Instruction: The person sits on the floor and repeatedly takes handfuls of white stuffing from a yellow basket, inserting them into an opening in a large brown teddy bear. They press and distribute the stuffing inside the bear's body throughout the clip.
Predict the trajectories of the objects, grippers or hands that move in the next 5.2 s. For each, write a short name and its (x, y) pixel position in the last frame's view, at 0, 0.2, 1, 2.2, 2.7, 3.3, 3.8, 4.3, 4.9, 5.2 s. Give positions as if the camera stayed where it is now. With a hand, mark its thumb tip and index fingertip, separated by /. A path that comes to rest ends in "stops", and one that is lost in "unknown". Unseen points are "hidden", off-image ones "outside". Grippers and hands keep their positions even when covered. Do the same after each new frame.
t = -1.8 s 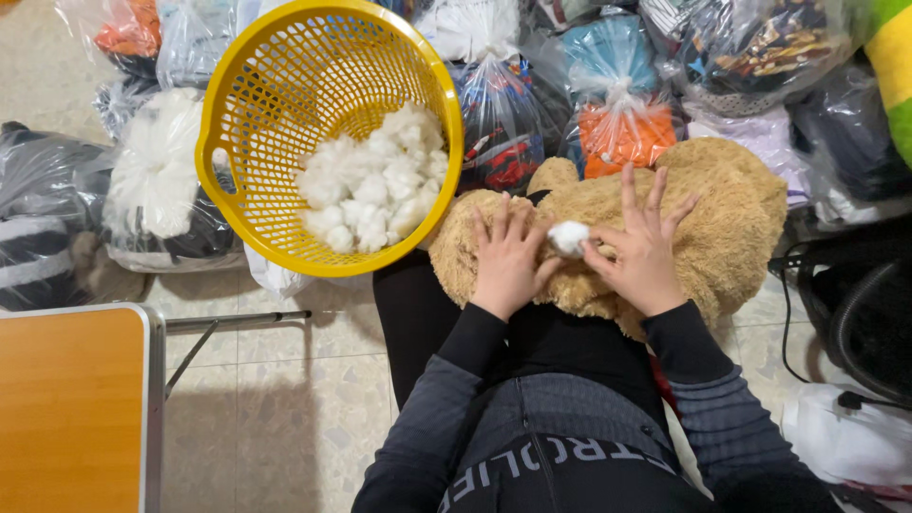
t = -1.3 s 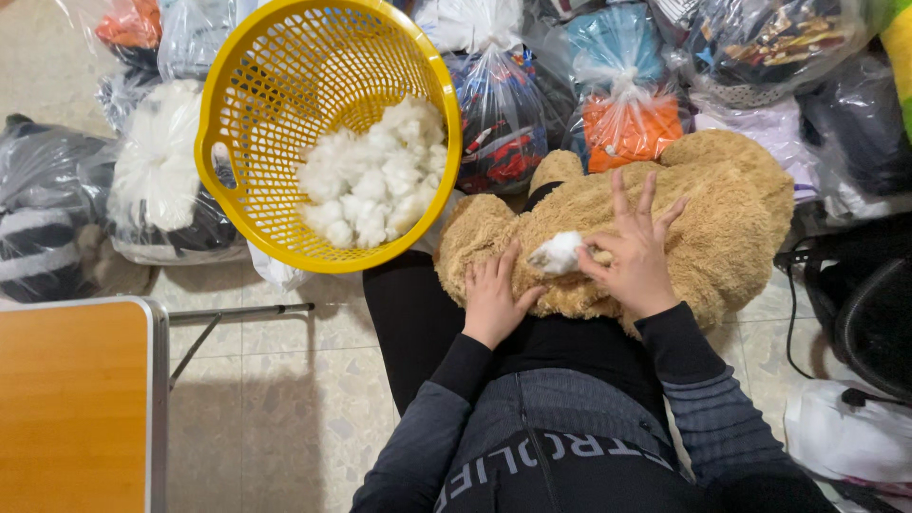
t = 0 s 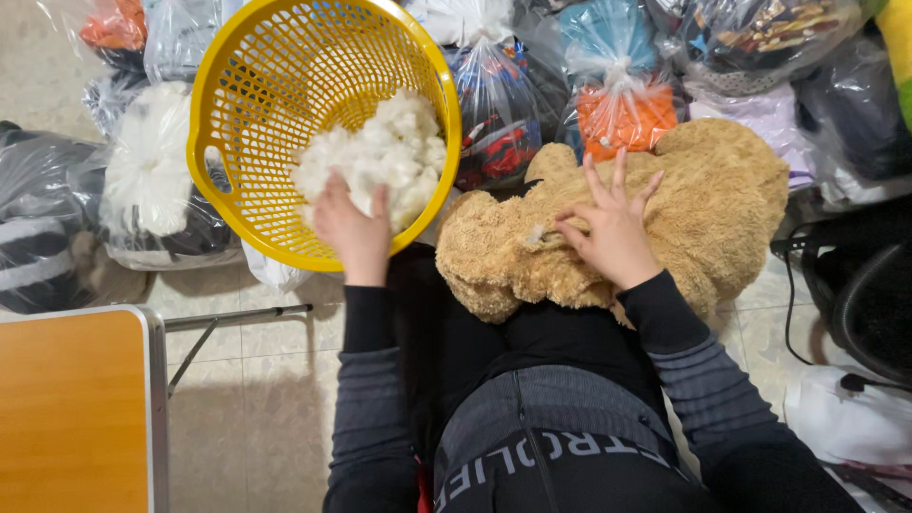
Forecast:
large brown teddy bear: (627, 225) (627, 223) (616, 227) (620, 229) (620, 235) (617, 232) (611, 231) (617, 233) (620, 237) (610, 235)
white stuffing clump: hidden hidden hidden hidden hidden hidden hidden hidden (536, 221) (366, 157)
left hand: (383, 184)/(334, 168) (467, 211)/(452, 191) (481, 244)/(474, 248) (482, 239)/(474, 231) (503, 299)/(476, 266) (486, 281)/(488, 270) (487, 276)/(480, 278) (454, 296)/(449, 296) (529, 245)/(521, 202) (398, 195)/(353, 165)
right hand: (555, 228)/(562, 225) (552, 234)/(566, 239) (517, 241)/(515, 229) (534, 266)/(538, 276) (548, 262)/(543, 266) (526, 255)/(521, 244) (522, 258)/(514, 239) (547, 246)/(550, 251) (545, 222)/(543, 213) (541, 212)/(525, 197)

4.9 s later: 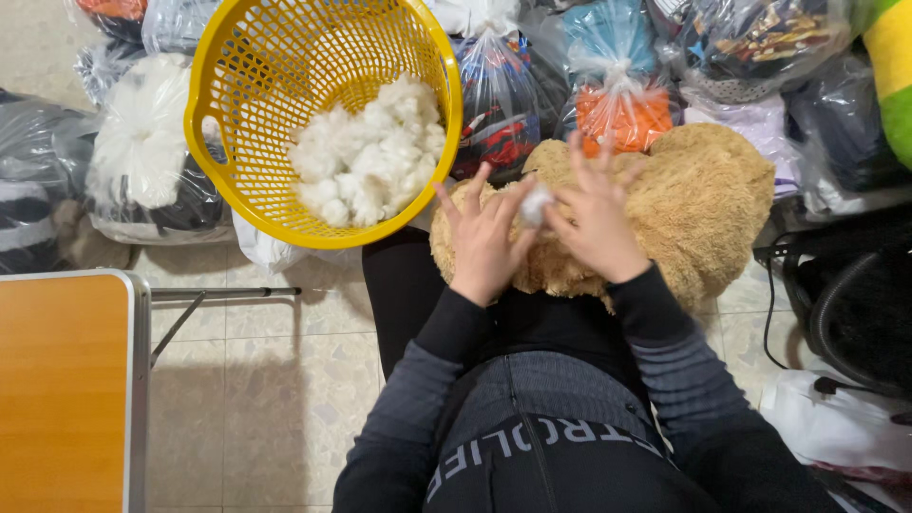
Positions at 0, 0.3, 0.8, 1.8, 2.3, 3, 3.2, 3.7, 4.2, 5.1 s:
white stuffing clump: (536, 205) (367, 134) hidden hidden hidden hidden hidden hidden hidden hidden
left hand: (528, 229)/(523, 184) (398, 175)/(354, 141) (481, 243)/(476, 240) (489, 262)/(480, 263) (511, 252)/(536, 226) (508, 246)/(514, 245) (486, 257)/(494, 256) (477, 258)/(484, 258) (476, 260)/(488, 261) (504, 287)/(497, 279)
right hand: (545, 206)/(542, 198) (539, 198)/(524, 183) (553, 199)/(545, 199) (530, 232)/(520, 211) (516, 200)/(528, 210) (525, 217)/(528, 213) (530, 211)/(507, 189) (527, 246)/(536, 236) (568, 205)/(568, 215) (542, 248)/(548, 244)

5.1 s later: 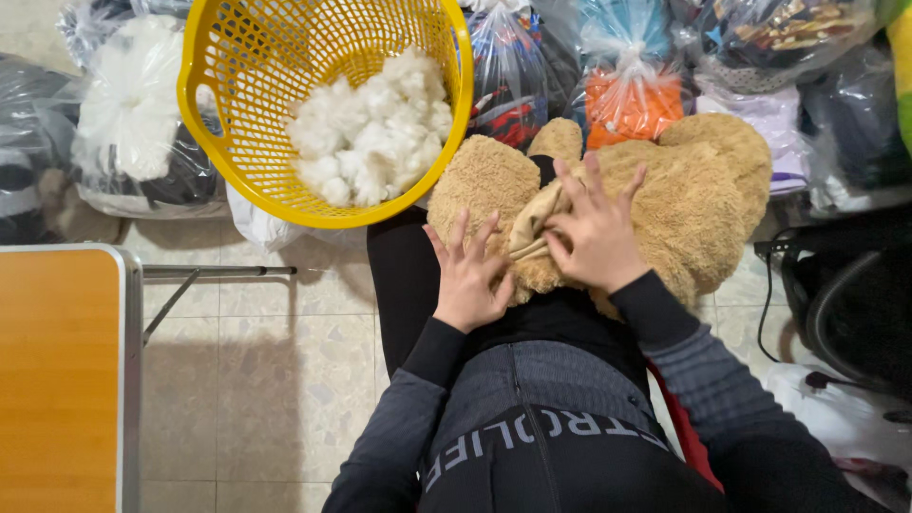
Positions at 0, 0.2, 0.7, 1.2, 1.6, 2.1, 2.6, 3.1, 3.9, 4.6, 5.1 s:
white stuffing clump: hidden hidden hidden hidden hidden hidden hidden hidden hidden (519, 243) (533, 224)
left hand: (511, 276)/(505, 268) (534, 235)/(509, 221) (512, 231)/(501, 234) (484, 223)/(472, 233) (510, 235)/(492, 247) (506, 242)/(489, 252) (485, 266)/(470, 265) (529, 253)/(534, 248) (503, 236)/(510, 219) (491, 238)/(502, 221) (533, 249)/(524, 215)
right hand: (551, 238)/(558, 233) (546, 250)/(558, 238) (669, 258)/(661, 262) (545, 260)/(559, 243) (518, 281)/(522, 275) (538, 235)/(546, 227) (579, 191)/(583, 187) (548, 268)/(555, 231) (527, 253)/(539, 255) (533, 238)/(524, 237) (538, 234)/(543, 233)

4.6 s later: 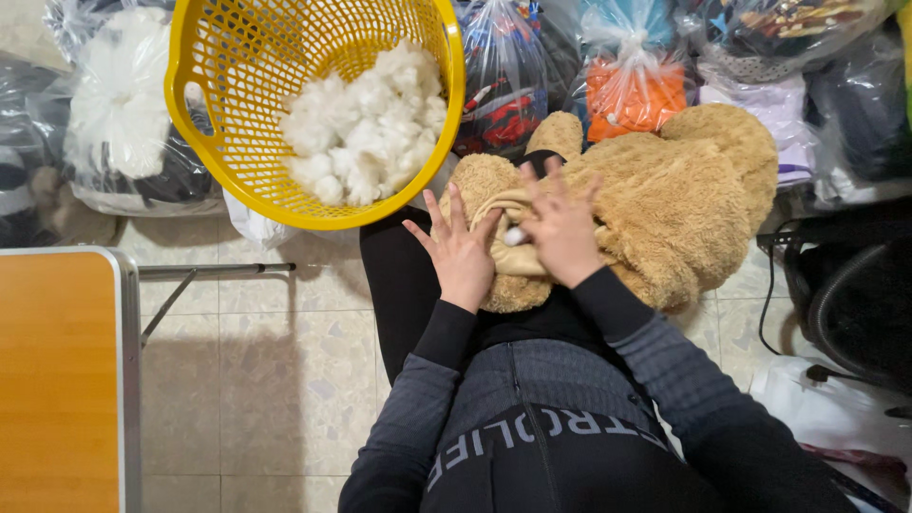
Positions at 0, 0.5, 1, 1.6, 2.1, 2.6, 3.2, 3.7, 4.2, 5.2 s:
white stuffing clump: (514, 235) (528, 216) hidden hidden hidden hidden hidden hidden hidden hidden
left hand: (486, 230)/(497, 212) (529, 240)/(519, 206) (406, 171)/(381, 156) (503, 237)/(500, 222) (505, 227)/(492, 213) (513, 223)/(498, 215) (503, 239)/(493, 234) (507, 235)/(514, 223) (482, 216)/(479, 197) (498, 228)/(509, 202)
right hand: (529, 229)/(520, 229) (533, 225)/(539, 224) (545, 216)/(548, 216) (530, 214)/(536, 200) (531, 191)/(546, 184) (542, 179)/(551, 193) (531, 252)/(545, 249) (517, 237)/(521, 234) (499, 252)/(493, 230) (560, 206)/(559, 213)

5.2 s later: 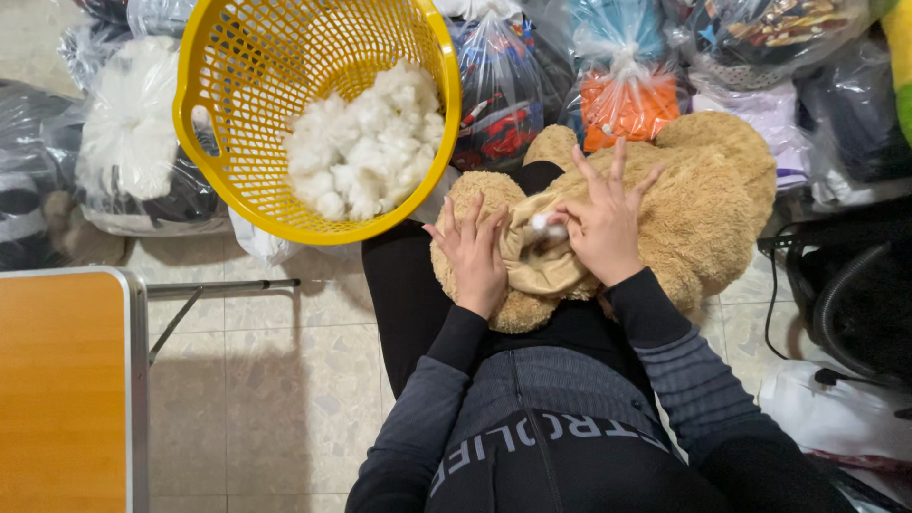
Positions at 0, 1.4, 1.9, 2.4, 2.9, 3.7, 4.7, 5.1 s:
white stuffing clump: hidden hidden hidden hidden hidden (534, 244) (518, 271) (527, 261)
left hand: (497, 235)/(507, 210) (474, 263)/(477, 241) (492, 267)/(480, 252) (483, 259)/(481, 251) (499, 281)/(484, 252) (517, 226)/(504, 215) (508, 228)/(507, 219) (512, 236)/(512, 213)
right hand: (558, 213)/(557, 219) (533, 257)/(533, 255) (550, 259)/(543, 254) (536, 270)/(536, 266) (543, 233)/(559, 238) (525, 261)/(536, 262) (521, 305)/(540, 305) (533, 288)/(544, 291)

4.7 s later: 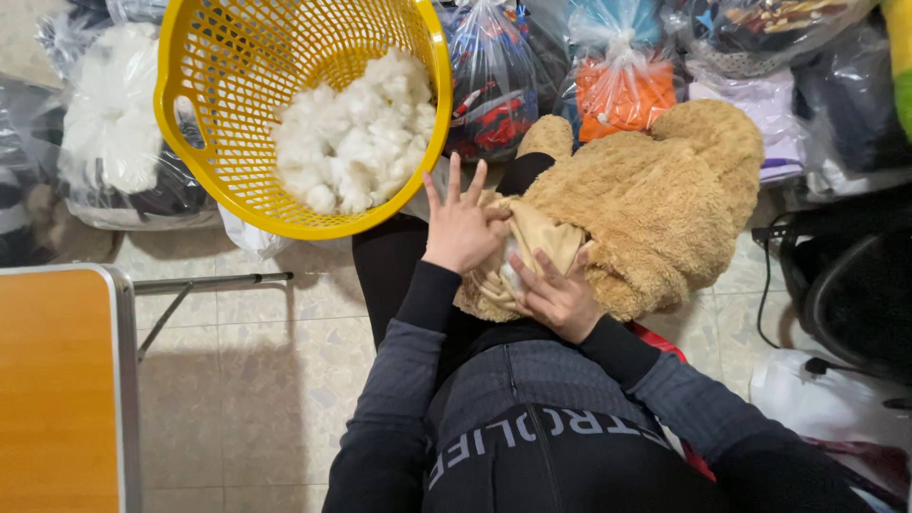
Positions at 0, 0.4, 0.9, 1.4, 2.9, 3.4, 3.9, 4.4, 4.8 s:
white stuffing clump: (512, 265) (520, 255) (520, 255) (524, 245) (520, 222) (520, 230) (476, 206) hidden hidden
left hand: (502, 221)/(501, 211) (505, 229)/(506, 206) (501, 233)/(505, 209) (505, 227)/(508, 208) (501, 225)/(500, 224) (519, 242)/(518, 225) (462, 213)/(471, 190) (389, 172)/(368, 155) (540, 255)/(521, 238)
right hand: (514, 298)/(534, 298) (527, 281)/(537, 284) (549, 274)/(551, 224) (539, 247)/(544, 231) (525, 241)/(534, 211) (541, 228)/(537, 226) (501, 280)/(515, 202) (504, 274)/(537, 188) (510, 274)/(550, 180)

